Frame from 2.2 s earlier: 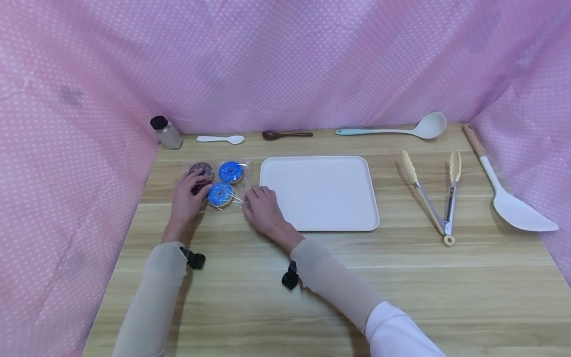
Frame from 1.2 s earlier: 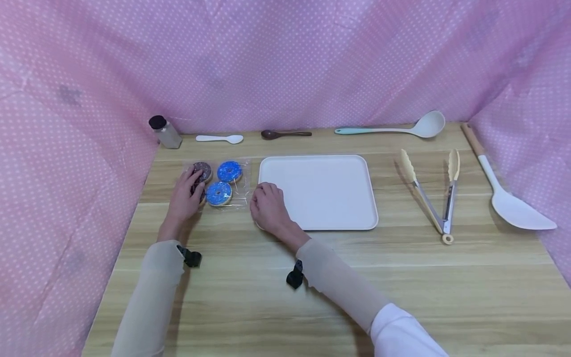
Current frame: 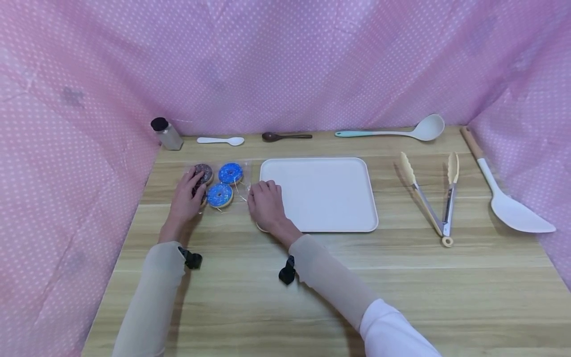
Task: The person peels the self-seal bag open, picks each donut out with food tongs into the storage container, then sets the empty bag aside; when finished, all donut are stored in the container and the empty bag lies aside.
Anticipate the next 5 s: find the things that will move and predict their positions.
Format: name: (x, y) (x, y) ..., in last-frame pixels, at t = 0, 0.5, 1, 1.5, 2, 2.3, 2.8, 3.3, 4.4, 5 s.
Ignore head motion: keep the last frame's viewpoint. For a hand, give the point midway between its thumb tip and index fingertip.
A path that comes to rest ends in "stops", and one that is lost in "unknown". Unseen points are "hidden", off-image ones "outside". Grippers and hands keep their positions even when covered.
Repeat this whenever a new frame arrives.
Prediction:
right hand: (248, 197) (252, 194) (246, 194) (252, 191) (249, 185) (247, 184) (254, 184) (249, 179) (250, 173) (249, 171)

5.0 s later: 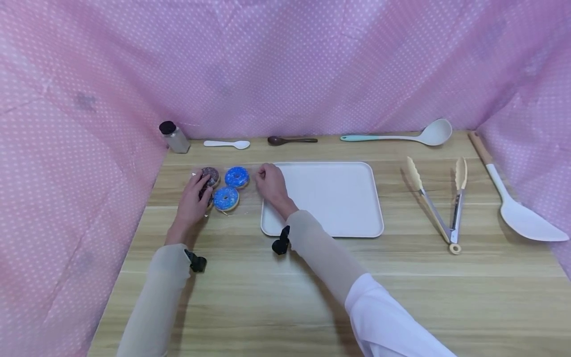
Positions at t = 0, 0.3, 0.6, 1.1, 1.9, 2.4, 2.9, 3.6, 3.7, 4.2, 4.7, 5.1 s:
right hand: (255, 174) (259, 172) (258, 171) (256, 171) (264, 166) (268, 164) (272, 166) (280, 168) (281, 169) (280, 175) (255, 187) (251, 192)

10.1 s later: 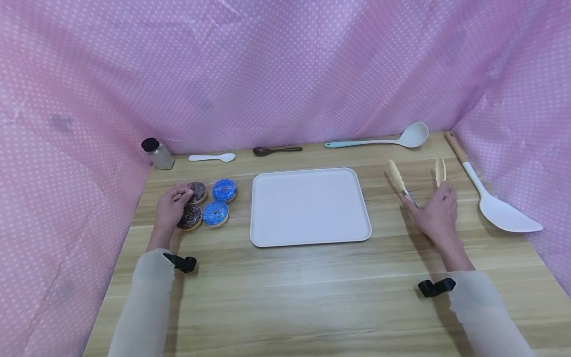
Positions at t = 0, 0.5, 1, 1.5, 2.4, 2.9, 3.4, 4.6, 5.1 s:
cream-tipped metal tongs: (426, 205) (427, 206) (394, 191) (326, 198) (276, 199) (267, 198) (265, 197) (277, 195) (302, 195)
dark blue frosted donut: (225, 190) (225, 190) (225, 190) (225, 190) (225, 190) (225, 190) (223, 189) (232, 186) (256, 183)
right hand: (426, 190) (424, 197) (388, 185) (321, 196) (271, 200) (262, 198) (260, 197) (271, 195) (297, 196)

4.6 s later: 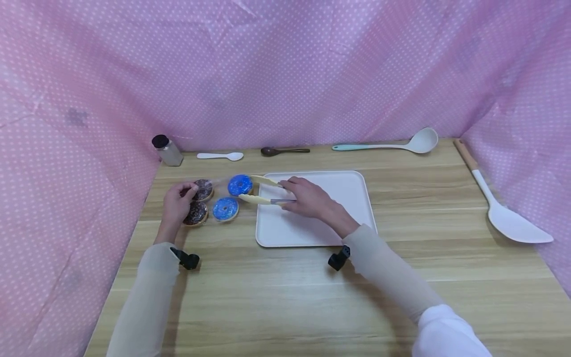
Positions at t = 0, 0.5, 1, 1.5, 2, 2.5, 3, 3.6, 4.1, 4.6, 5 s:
cream-tipped metal tongs: (285, 195) (310, 197) (331, 202) (331, 204) (325, 201) (299, 200) (282, 198) (276, 198) (272, 199) (268, 201) (278, 198)
dark blue frosted donut: (240, 185) (264, 183) (288, 187) stops
right hand: (278, 195) (305, 197) (327, 203) (329, 204) (320, 202) (294, 201) (277, 200) (270, 201) (266, 201) (262, 204) (273, 201)

